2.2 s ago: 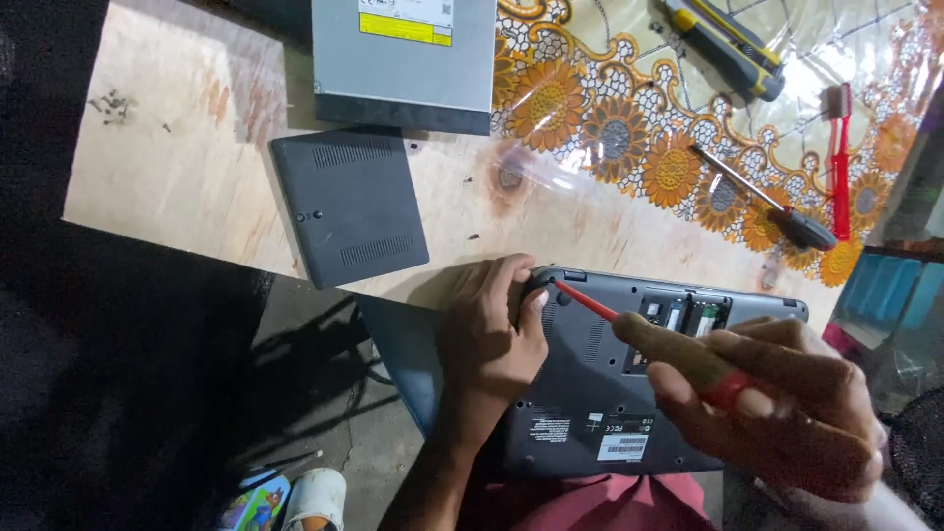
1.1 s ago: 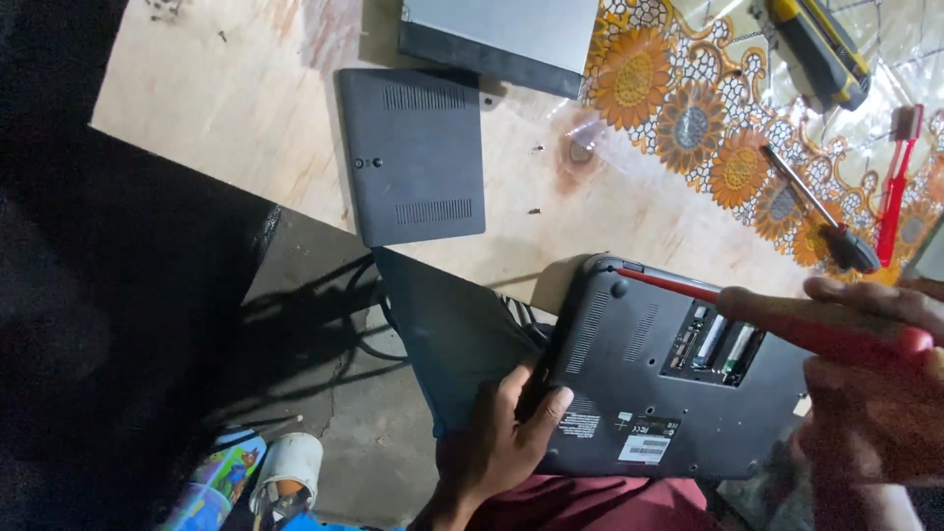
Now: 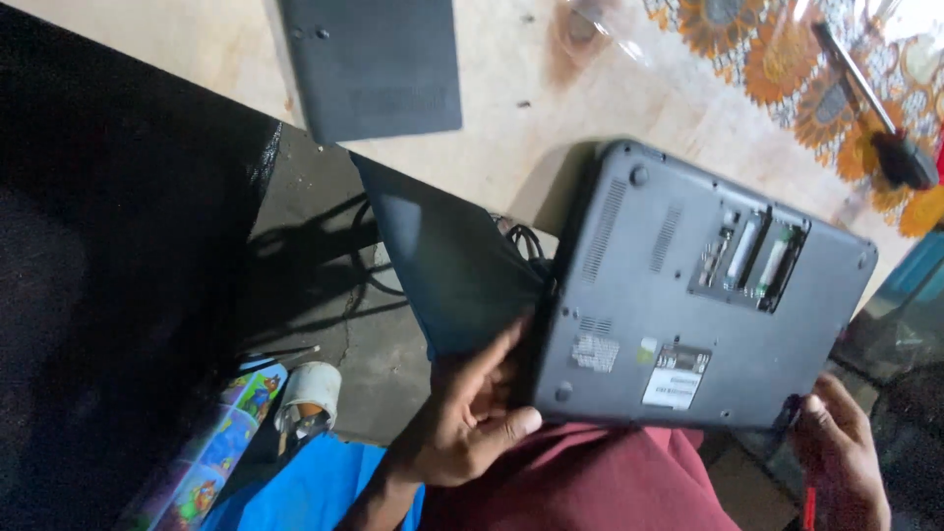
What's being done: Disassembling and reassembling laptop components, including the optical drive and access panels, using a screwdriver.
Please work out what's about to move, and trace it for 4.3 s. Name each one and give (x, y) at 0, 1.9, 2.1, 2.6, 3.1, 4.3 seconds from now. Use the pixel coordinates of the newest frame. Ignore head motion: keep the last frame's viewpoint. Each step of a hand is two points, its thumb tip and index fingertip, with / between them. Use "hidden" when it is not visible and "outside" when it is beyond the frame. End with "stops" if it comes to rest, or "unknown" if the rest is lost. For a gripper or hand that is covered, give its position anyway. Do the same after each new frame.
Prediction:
black laptop with open memory bay: (701, 295) (886, 322) (924, 308) (875, 258) (798, 229) (784, 211)
red-shafted screwdriver with worn handle: (810, 504) (933, 475) (896, 444) (832, 409) (789, 400) (784, 397)
right hand: (807, 395)/(786, 377) outside/(929, 390) (922, 420)/(905, 366) (843, 382)/(850, 341) (795, 360)/(806, 333) (791, 357)/(813, 346)

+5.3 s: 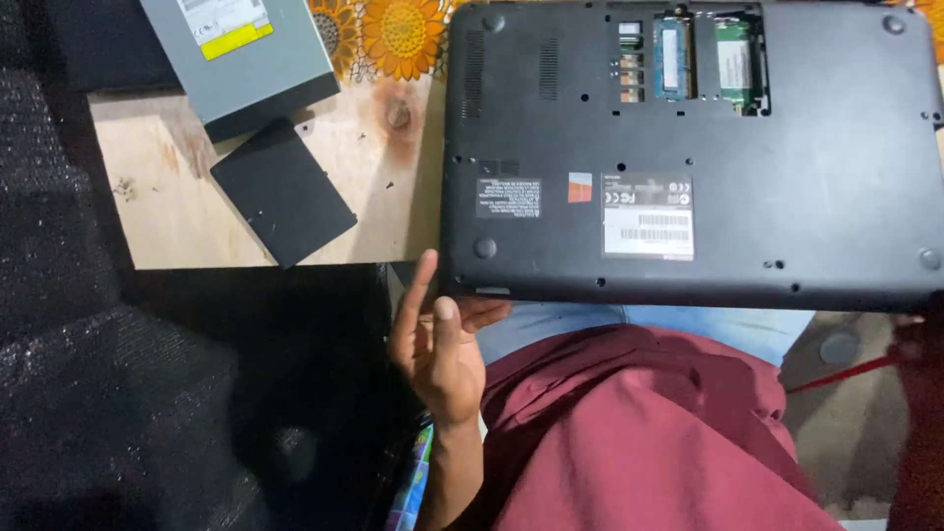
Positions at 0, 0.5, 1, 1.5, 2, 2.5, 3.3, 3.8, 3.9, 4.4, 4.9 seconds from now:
black laptop with open memory bay: (693, 155) (726, 149) (685, 162) (671, 158) (676, 148) (657, 143) stops
red-shafted screwdriver with worn handle: (878, 364) (941, 361) outside (933, 361) (834, 336) (862, 385) (813, 394) (791, 410) (788, 413) (743, 377) (773, 342)
small dark screw: (389, 184) (389, 184) (389, 184) (389, 184) (389, 184) (387, 177) (518, 289) (610, 367) (611, 368) (595, 330) (593, 329)
left hand: (447, 302)/(430, 252) (449, 278)/(409, 217) (411, 263)/(364, 211) (451, 285)/(419, 262) (470, 278)/(446, 248) (388, 189)/(388, 167) (601, 363)/(598, 351) (606, 367)/(608, 362) (608, 366)/(608, 362) (596, 332)/(600, 328) (588, 328)/(582, 321)
right hand: (934, 298)/(930, 284) outside outside (908, 306)/outside (794, 284)/(858, 225) (925, 333)/(932, 318) (875, 446)/(902, 369) (893, 422)/(837, 383) outside/(823, 390) (891, 406)/(779, 357) (812, 374)/outside

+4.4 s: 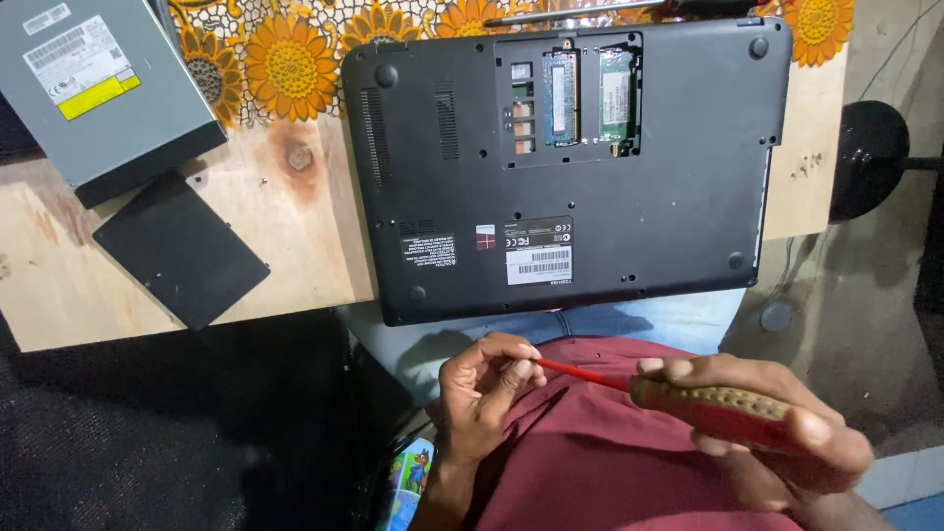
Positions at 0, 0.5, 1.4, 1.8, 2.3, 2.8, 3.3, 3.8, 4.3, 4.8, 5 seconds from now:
red-shafted screwdriver with worn handle: (671, 398) (688, 367) (647, 407) (608, 404) (577, 406) (548, 424) (543, 418) (538, 378) (510, 369) (518, 403) (500, 401)
small dark screw: (533, 360) (531, 357) (525, 324) (523, 312) (526, 310) (519, 312) (520, 313) hidden hidden hidden hidden
left hand: (530, 365)/(533, 361) (524, 360)/(518, 354) (524, 332)/(522, 329) (520, 324)/(516, 319) (527, 334)/(518, 318) (516, 332)/(515, 324) (522, 335)/(519, 323) (479, 350)/(467, 365) (480, 309)/(478, 307) (476, 312)/(488, 322) (470, 338)/(464, 364)
right hand: (803, 415)/(702, 373) (728, 394)/(835, 355) (761, 457)/(678, 390) (690, 481)/(630, 391) (640, 477)/(598, 387) (589, 522)/(559, 413) (584, 510)/(554, 401) (576, 435)/(578, 410) (569, 439)/(551, 432) (540, 463)/(553, 456) (588, 472)/(607, 451)

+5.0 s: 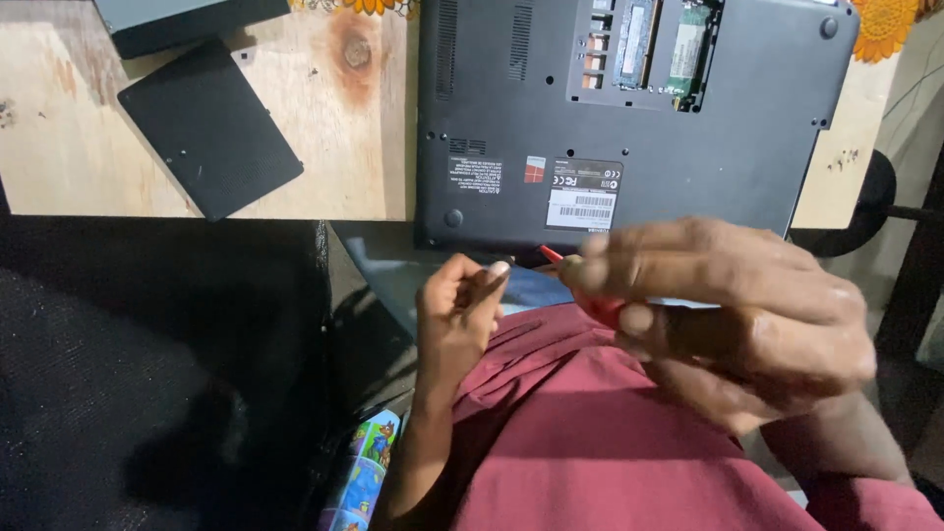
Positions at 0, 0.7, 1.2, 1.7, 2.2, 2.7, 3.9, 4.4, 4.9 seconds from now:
red-shafted screwdriver with worn handle: (583, 283) (587, 288) (605, 284) (593, 293) (596, 282) (604, 291) (592, 292) stops
left hand: (505, 269)/(491, 298) (589, 286)/(569, 262) (500, 275)/(495, 286) (506, 249)/(520, 254) (505, 246)/(517, 249) (493, 232)/(502, 223) stops
right hand: (680, 349)/(694, 337) (600, 351)/(624, 327) (618, 331)/(649, 323) (615, 353)/(663, 339) (612, 340)/(670, 324) (615, 340)/(664, 336) (649, 342)/(687, 357) (612, 358)/(682, 351) (600, 342)/(659, 358)

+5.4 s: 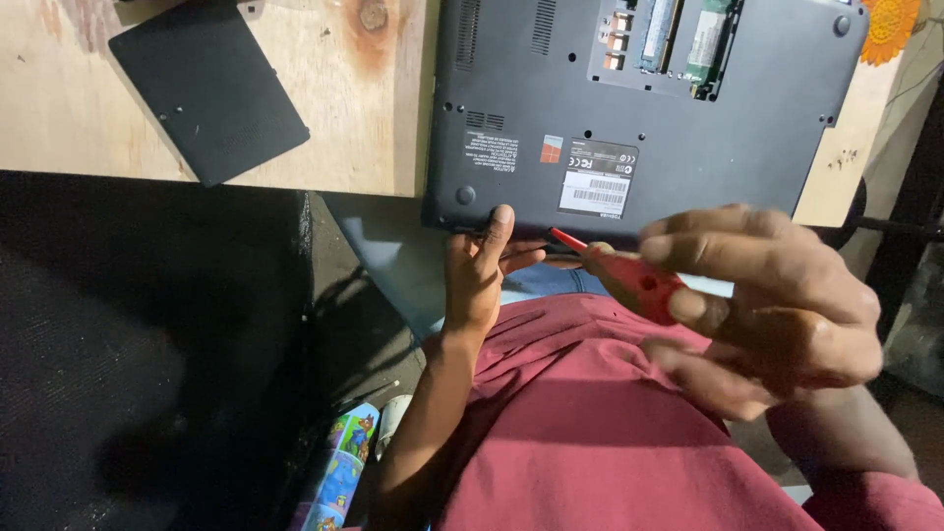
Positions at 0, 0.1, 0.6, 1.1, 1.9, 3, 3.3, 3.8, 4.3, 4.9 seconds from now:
red-shafted screwdriver with worn handle: (619, 274) (618, 275) (623, 268) (625, 276) (619, 277) (606, 275) (619, 265) (803, 264) (871, 73) (872, 117)
left hand: (507, 213)/(512, 226) (507, 213)/(509, 204) (507, 212)/(511, 204) (507, 212)/(510, 208) (507, 211)/(515, 217) (506, 211)/(511, 207) (504, 210)/(516, 215) (512, 217)/(512, 201) (317, 222)/(328, 232) (225, 168)/(188, 176)
right hand: (644, 349)/(687, 309) (648, 328)/(681, 309) (647, 332)/(712, 329) (625, 329)/(692, 331) (611, 335)/(693, 334) (620, 309)/(658, 319) (599, 284)/(666, 285) (934, 302)/(866, 258) (867, 146)/(856, 113) (832, 159)/(860, 130)

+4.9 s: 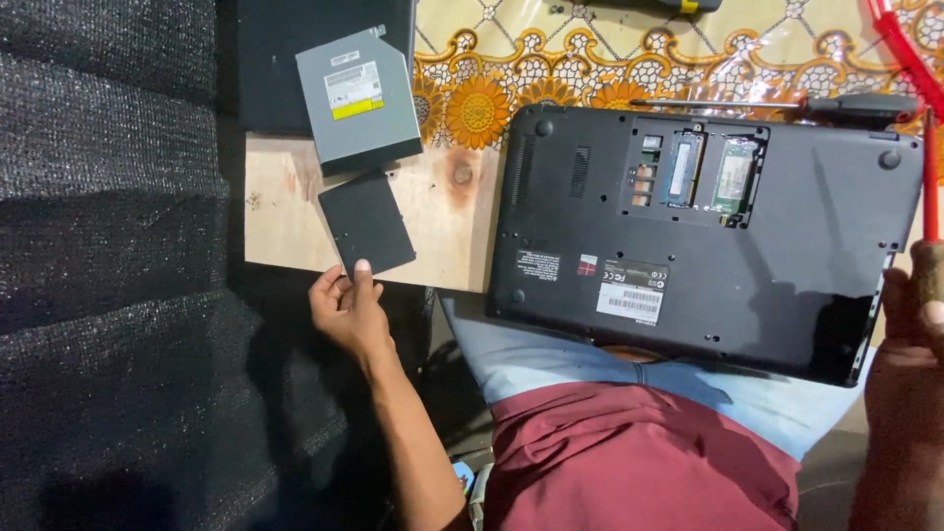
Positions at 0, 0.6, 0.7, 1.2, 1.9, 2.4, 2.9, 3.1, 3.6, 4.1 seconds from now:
black laptop with open memory bay: (701, 240) (701, 240) (701, 240) (701, 240) (668, 244) (666, 265) (664, 254) (663, 251) (684, 248) (684, 248)
red-shafted screwdriver with worn handle: (931, 243) (909, 267) (898, 271) (842, 279) (862, 372) (862, 382) (848, 386) (843, 384) (851, 393) (851, 394)
left hand: (361, 266)/(341, 270) (348, 274)/(342, 283) (351, 274)/(346, 281) (404, 248)/(402, 239) (499, 306)/(481, 292) (506, 361)/(488, 351) (499, 341)/(479, 330) (495, 335)/(476, 322) (456, 307)/(456, 301) (451, 292)/(448, 284)
right hand: (892, 281)/(917, 255) (925, 320)/outside (929, 321)/outside (910, 312)/(932, 295) outside outside outside outside outside outside

